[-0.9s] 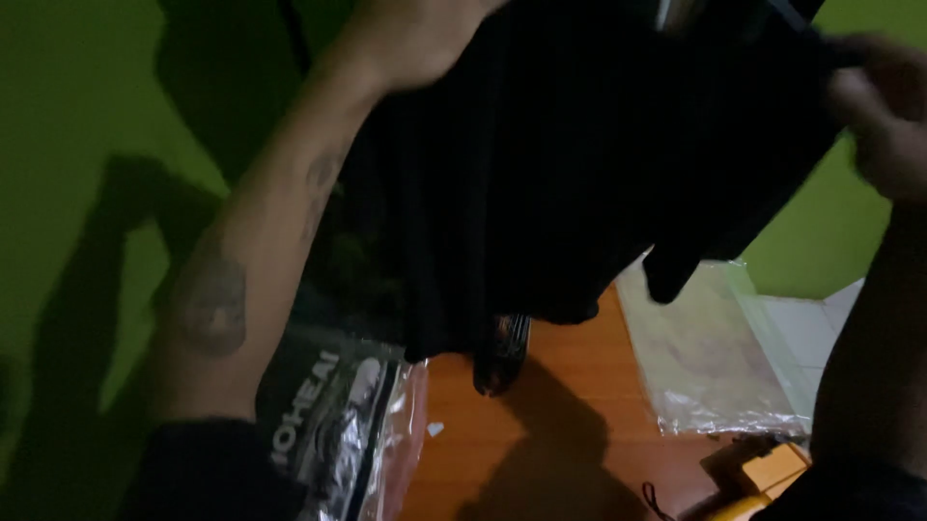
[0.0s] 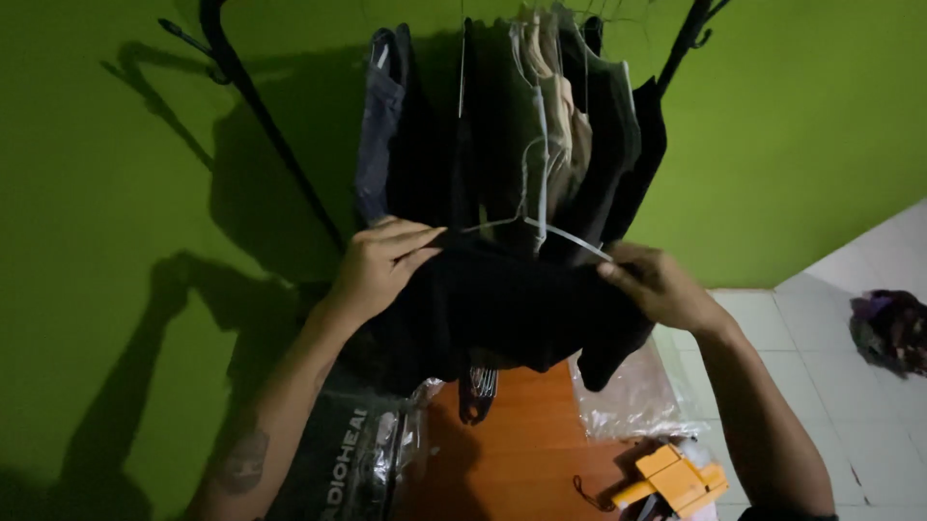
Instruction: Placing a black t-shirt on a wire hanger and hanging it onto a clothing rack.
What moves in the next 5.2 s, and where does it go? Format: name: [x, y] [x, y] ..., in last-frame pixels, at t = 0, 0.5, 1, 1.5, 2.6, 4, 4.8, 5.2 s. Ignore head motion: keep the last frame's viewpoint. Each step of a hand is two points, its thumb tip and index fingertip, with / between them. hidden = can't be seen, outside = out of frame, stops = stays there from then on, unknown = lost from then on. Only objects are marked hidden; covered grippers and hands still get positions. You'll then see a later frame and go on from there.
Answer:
black t-shirt: [500, 307] [532, 324] [491, 290] [474, 255] [473, 270] stops
wire hanger: [521, 217] [504, 233] [482, 191] [461, 179] [453, 182] [456, 179] [444, 188] [444, 187]
beige top: [559, 101] [559, 101] [559, 101] [559, 101] [559, 101] [559, 101] [532, 85] [534, 90]
dark gray-green top: [616, 123] [616, 123] [616, 123] [625, 66] [610, 79] [617, 79] [605, 91] [605, 91]
pale green top: [527, 130] [527, 130] [527, 130] [527, 130] [527, 130] [527, 130] [515, 88] [522, 82]
left hand: [436, 251]/[438, 230] [473, 253]/[476, 252] [455, 219]/[464, 233] [442, 208]/[452, 224] [435, 209]/[448, 223] [437, 210]/[451, 221] [430, 225]/[445, 232] [431, 225]/[446, 232]
right hand: [606, 273]/[599, 268] [603, 269]/[592, 246] [622, 174]/[647, 136] [610, 155]/[614, 132] [583, 175]/[610, 140] [589, 150]/[598, 115] [547, 179]/[538, 124] [556, 207]/[524, 151]

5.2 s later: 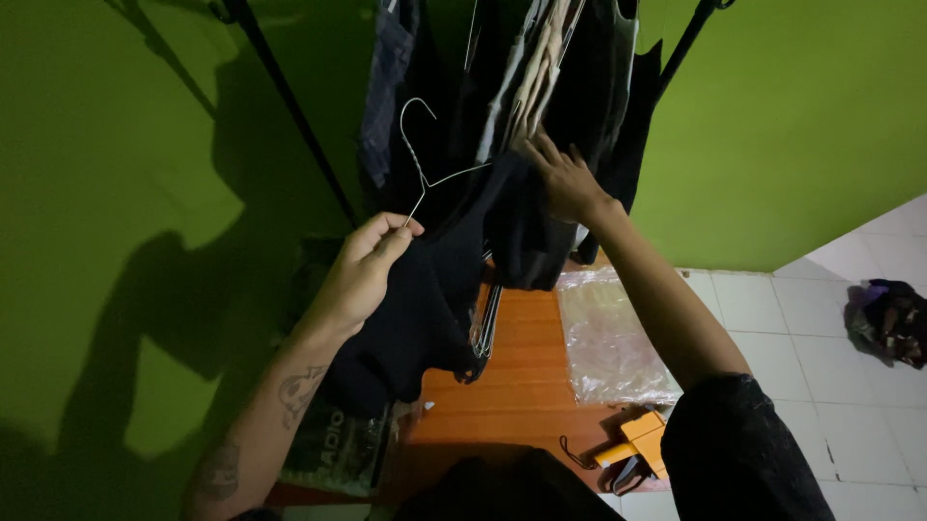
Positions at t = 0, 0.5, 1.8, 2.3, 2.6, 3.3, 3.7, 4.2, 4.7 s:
black t-shirt: [442, 275] [444, 285] [451, 280] [524, 224] [525, 175] [510, 94] [503, 111] [493, 132] [486, 124]
wire hanger: [426, 184] [428, 188] [462, 132] [504, 40] outside outside [513, 4] [513, 4] hidden
beige top: [540, 75] [563, 94] [580, 76] [565, 53] stops
dark gray-green top: [614, 84] [625, 87] [633, 88] [632, 63] stops
pale green top: [505, 84] [505, 84] [547, 91] [539, 69] stops
left hand: [406, 229]/[423, 235] [412, 238]/[426, 241] [473, 198]/[477, 193] [547, 63]/[532, 63] [543, 1]/[532, 5] outside [533, 87]/[494, 53] [508, 193]/[480, 183] [472, 274]/[462, 265]
right hand: [549, 202]/[522, 139] [579, 152]/[582, 129] [568, 140]/[569, 102] [564, 163]/[564, 157] [566, 181]/[558, 135] [509, 144]/[508, 122] [506, 178]/[507, 159] [520, 246]/[516, 234] [513, 276]/[513, 270]

